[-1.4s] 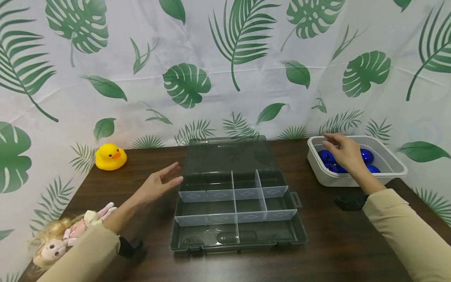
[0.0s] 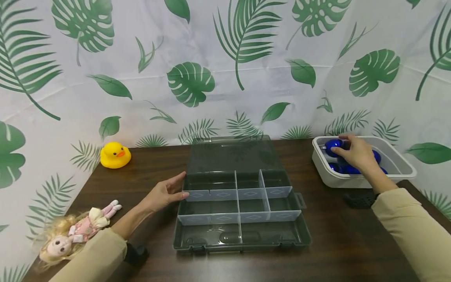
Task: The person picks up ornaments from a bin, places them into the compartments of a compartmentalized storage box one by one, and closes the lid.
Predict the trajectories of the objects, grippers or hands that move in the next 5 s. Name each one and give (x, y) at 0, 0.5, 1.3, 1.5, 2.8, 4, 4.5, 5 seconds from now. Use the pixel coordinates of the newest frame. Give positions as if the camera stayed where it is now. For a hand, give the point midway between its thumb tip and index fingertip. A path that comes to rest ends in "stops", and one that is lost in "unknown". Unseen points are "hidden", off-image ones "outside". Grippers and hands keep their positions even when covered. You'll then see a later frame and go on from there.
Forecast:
small shiny blue ball ornament: (334, 147) (282, 144) (221, 178) (220, 180) (216, 186) stops
small shiny blue ball ornament: (350, 169) (350, 169) (350, 169) (350, 169) (350, 169) (328, 141) (264, 164) (253, 177)
right hand: (338, 142) (289, 139) (224, 175) (222, 178) (330, 155) (331, 137) (270, 158) (257, 173)

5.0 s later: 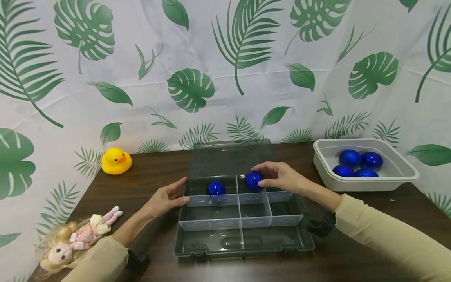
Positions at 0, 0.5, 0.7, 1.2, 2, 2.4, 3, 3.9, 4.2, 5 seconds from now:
satin blue ball ornament: (343, 171) (343, 171) (343, 171) (343, 171) (343, 171) (343, 171) (341, 170) (296, 165) (281, 177) (274, 182)
right hand: (257, 177) (254, 182) (255, 181) (283, 160) (345, 159) (339, 167) (335, 169) (300, 156) (284, 169) (277, 175)

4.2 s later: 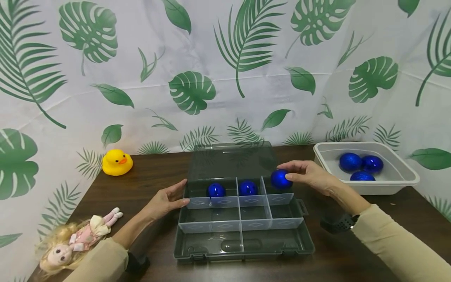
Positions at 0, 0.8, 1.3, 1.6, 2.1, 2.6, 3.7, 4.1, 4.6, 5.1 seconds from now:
satin blue ball ornament: (281, 179) (274, 185) (276, 188) stops
glittery blue ball ornament: (350, 162) (350, 162) (350, 162) (350, 162) (350, 162) (350, 162) (340, 163) (343, 152) (270, 158) (225, 193)
right hand: (284, 171) (277, 178) (291, 168) (321, 149) (355, 149) (354, 154) (342, 157) (346, 146) (278, 154) (232, 188)

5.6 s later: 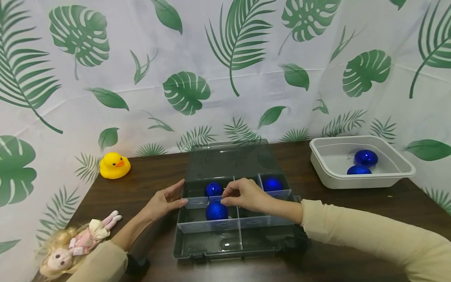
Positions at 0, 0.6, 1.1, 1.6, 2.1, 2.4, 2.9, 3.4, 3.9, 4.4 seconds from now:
glittery blue ball ornament: (359, 171) (359, 171) (359, 171) (359, 171) (353, 171) (347, 171) (320, 153) (264, 191) (254, 204) (251, 209)
right hand: (224, 201) (260, 167) (328, 149) (352, 157) (354, 168) (347, 168) (325, 148) (267, 184) (253, 201) (254, 205)

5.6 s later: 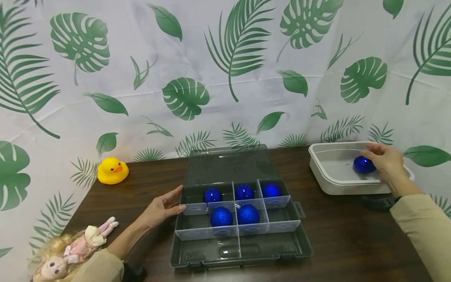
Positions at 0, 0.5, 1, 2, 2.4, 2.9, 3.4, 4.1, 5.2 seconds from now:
gray translucent compartment box with hinged lid: (238, 211) (238, 211) (238, 211) (238, 211) (238, 211) (238, 211) (238, 211) (238, 211) (237, 202)
large shiny blue ball ornament: (364, 164) (362, 164) (353, 164) (306, 168) (292, 196) (281, 208) (280, 211) (266, 181) (266, 181)
right hand: (361, 148) (365, 155) (356, 158) (315, 165) (298, 191) (287, 203) (286, 206) (282, 167) (280, 159)

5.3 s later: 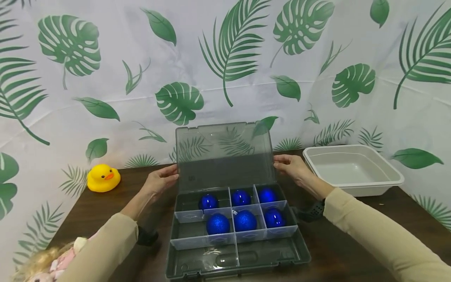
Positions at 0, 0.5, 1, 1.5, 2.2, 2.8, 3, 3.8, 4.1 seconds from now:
gray translucent compartment box with hinged lid: (233, 207) (232, 205) (228, 198) (231, 203) (229, 191) stops
left hand: (180, 171) (176, 171) (172, 174) (177, 192) (183, 183) (225, 188) (251, 192) (264, 196) (264, 196)
right hand: (275, 162) (279, 161) (279, 163) (283, 180) (277, 174) (277, 175) (277, 175) (283, 177) (300, 196)

